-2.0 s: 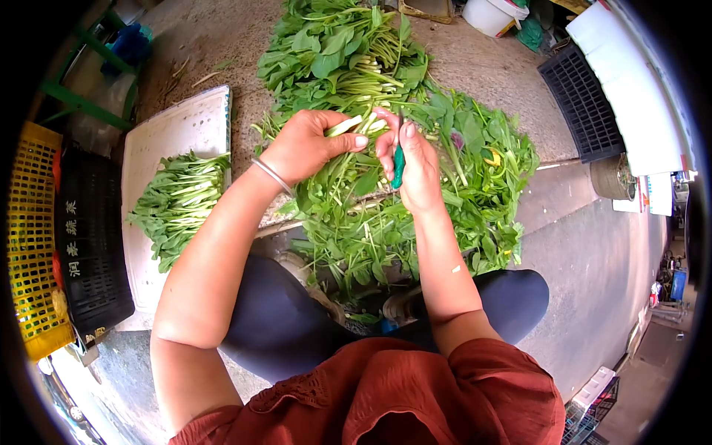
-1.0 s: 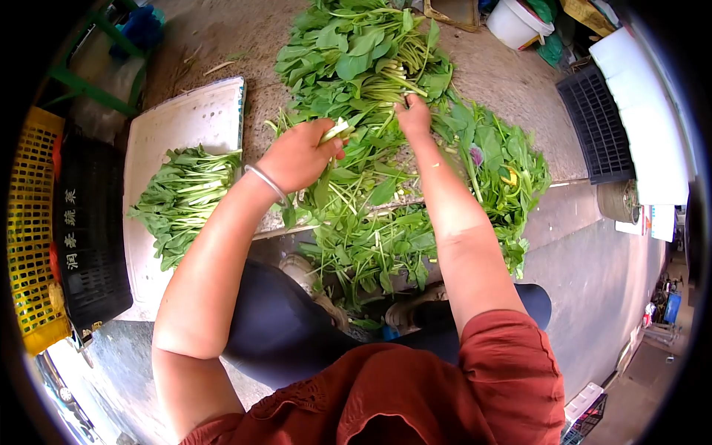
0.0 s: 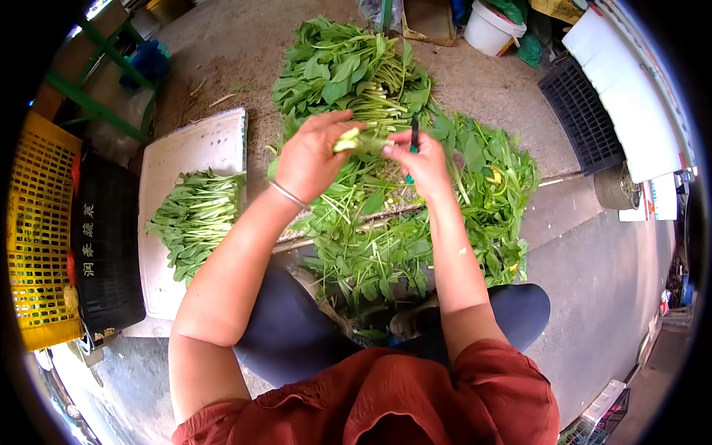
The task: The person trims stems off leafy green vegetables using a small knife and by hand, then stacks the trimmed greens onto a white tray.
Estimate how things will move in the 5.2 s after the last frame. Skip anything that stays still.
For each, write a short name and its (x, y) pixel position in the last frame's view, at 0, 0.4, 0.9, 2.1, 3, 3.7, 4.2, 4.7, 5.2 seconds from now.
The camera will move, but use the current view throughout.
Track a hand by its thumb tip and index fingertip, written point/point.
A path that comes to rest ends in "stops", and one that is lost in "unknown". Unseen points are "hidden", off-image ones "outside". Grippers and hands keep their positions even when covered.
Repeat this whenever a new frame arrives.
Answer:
small knife with green handle: (414, 145) (395, 183) (382, 207) (382, 142) (403, 150) (415, 170) (395, 204) (408, 179) (406, 197)
bunch of leafy greens: (336, 149) (340, 180) (330, 194) (303, 183) (273, 164) (333, 166) (334, 174) (289, 167) (312, 179)
leafy green stalk: (367, 145) (345, 186) (335, 201) hidden hidden hidden hidden hidden hidden
leafy green stalk: hidden hidden hidden hidden hidden hidden hidden (369, 184) (352, 190)
left hand: (352, 142)/(358, 124) (363, 168)/(355, 169) (359, 179)/(355, 180) (329, 171)/(321, 168) (290, 139)/(288, 144) (367, 163)/(368, 149) (365, 187)/(355, 168) (312, 144)/(304, 141) (349, 175)/(344, 164)
right hand: (386, 149)/(391, 140) (387, 153)/(373, 150) (371, 179)/(362, 182) (364, 141)/(371, 147) (396, 153)/(400, 146) (399, 154)/(399, 165) (394, 174)/(377, 174) (398, 182)/(400, 181) (384, 194)/(387, 190)

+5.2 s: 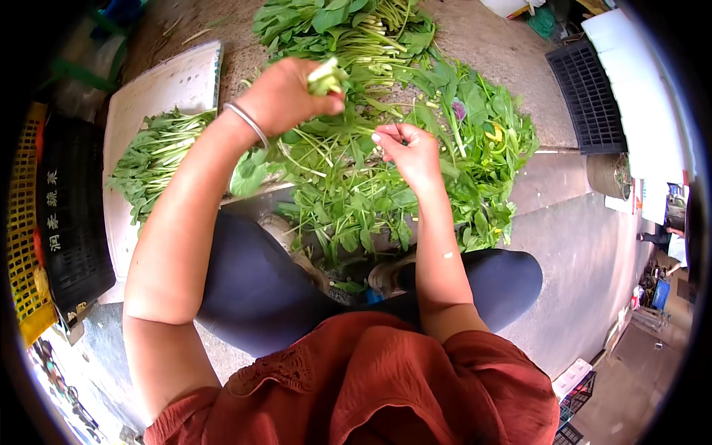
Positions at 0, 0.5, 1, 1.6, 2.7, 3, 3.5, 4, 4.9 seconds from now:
small knife with green handle: (403, 141) (393, 147) (412, 113) (406, 121) (358, 116) (384, 120) (389, 135) (359, 104) (274, 103)
bunch of leafy greens: (295, 111) (319, 123) (286, 114) (313, 117) (259, 114) (286, 106) (294, 118) (283, 117) (207, 90)
left hand: (341, 108)/(336, 95) (355, 124)/(350, 116) (325, 107)/(316, 105) (355, 122)/(349, 105) (292, 94)/(288, 93) (315, 105)/(312, 84) (325, 110)/(318, 97) (316, 103)/(305, 93) (232, 50)/(218, 47)
right hand: (377, 135)/(381, 132) (401, 121)/(377, 105) (394, 114)/(401, 110) (387, 104)/(378, 102) (352, 126)/(360, 123) (362, 119)/(365, 114) (394, 95)/(373, 89) (352, 107)/(357, 97) (272, 110)/(286, 97)

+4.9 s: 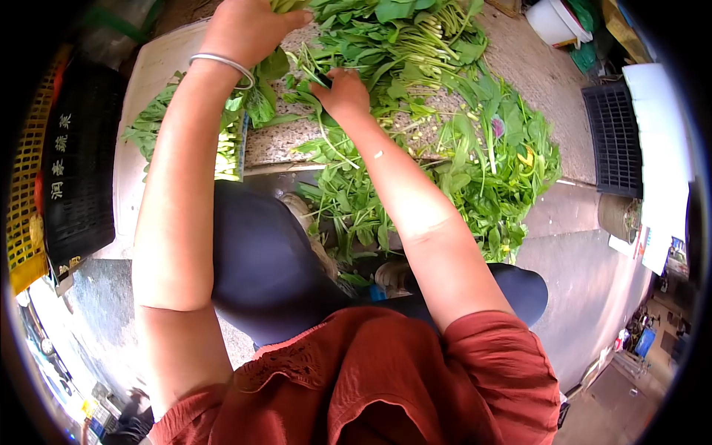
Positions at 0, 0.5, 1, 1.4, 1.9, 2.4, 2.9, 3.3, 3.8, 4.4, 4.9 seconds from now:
small knife with green handle: (320, 81) (346, 74) (383, 97) (436, 127) (428, 130) (434, 116) (331, 118) (379, 165) (376, 137) (374, 164) (428, 115)
bunch of leafy greens: (270, 50) (256, 60) (335, 68) (348, 81) (348, 98) (345, 101) (282, 35) (287, 48) (300, 53) (287, 46) (303, 50)
leafy green stalk: (311, 72) (326, 61) (364, 77) hidden hidden hidden hidden hidden hidden hidden hidden
left hand: (310, 15)/(292, 8) (284, 28)/(259, 34) (377, 44)/(364, 36) (396, 78)/(393, 58) (398, 107)/(401, 82) (396, 102)/(393, 76) outside outside outside outside (344, 4)/(333, 5)
right hand: (317, 88)/(333, 78) (329, 76)/(336, 74) (368, 94)/(380, 87) (441, 92)/(433, 61) (428, 93)/(408, 74) (417, 95)/(412, 105) (336, 128)/(345, 108) (380, 187)/(376, 170) (356, 124)/(349, 126) (380, 179)/(376, 171) (427, 124)/(423, 110)

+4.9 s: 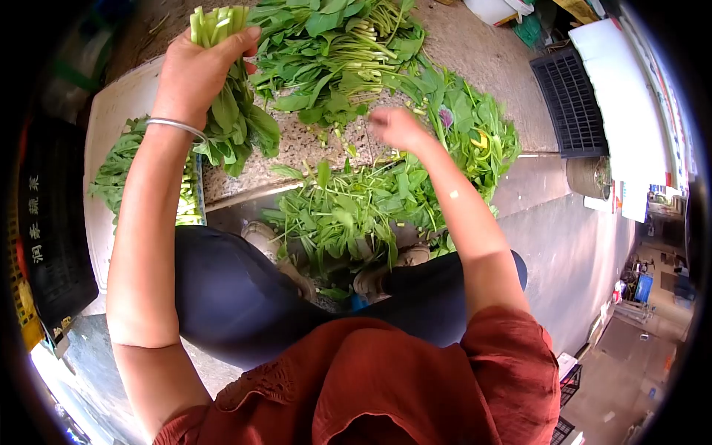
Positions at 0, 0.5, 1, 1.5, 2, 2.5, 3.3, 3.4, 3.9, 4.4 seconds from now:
small knife with green handle: (373, 120) (377, 98) (420, 123) (437, 138) (405, 146) (417, 147) (429, 120) (422, 119) (400, 115) (370, 68)
bunch of leafy greens: (230, 87) (248, 85) (267, 100) (326, 132) (319, 135) (318, 135) (306, 119) (299, 114) (261, 105) (258, 101)
leafy green stalk: hidden (332, 84) (349, 90) (356, 147) (363, 147) (352, 147) hidden hidden hidden hidden
left hand: (260, 33)/(252, 35) (280, 41)/(270, 42) (314, 66)/(302, 60) (373, 137)/(372, 117) (374, 131)/(375, 110) (365, 138)/(367, 111) (358, 102)/(345, 84) (354, 93)/(336, 74) (299, 77)/(282, 68) (295, 77)/(284, 64)
right hand: (373, 129)/(367, 115) (379, 105)/(378, 92) (408, 105)/(405, 103) (402, 122)/(403, 113) (410, 131)/(397, 104) (407, 132)/(393, 116) (425, 109)/(428, 104) (413, 112)/(420, 106) (389, 123)/(393, 120) (357, 72)/(363, 67)

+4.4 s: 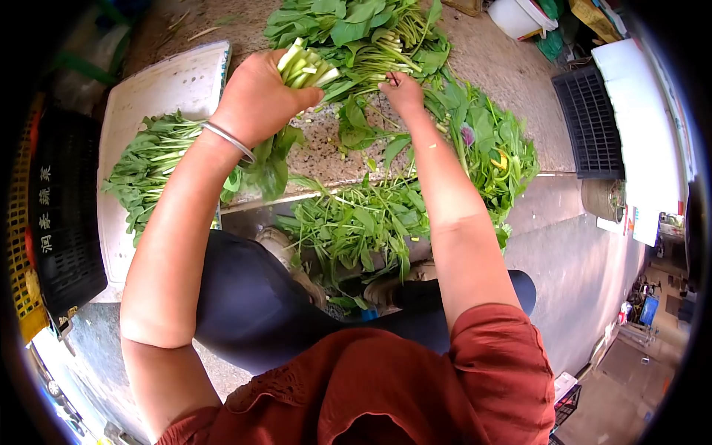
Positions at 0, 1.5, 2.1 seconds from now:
small knife with green handle: (394, 80) (471, 167) (456, 158)
bunch of leafy greens: (280, 117) (343, 152) (336, 154)
leafy green stalk: (358, 82) (386, 153) (379, 144)
left hand: (320, 95)/(309, 79) (385, 151)/(385, 126) (387, 146)/(390, 119)
right hand: (381, 84)/(387, 78) (437, 155)/(437, 141) (425, 148)/(427, 133)

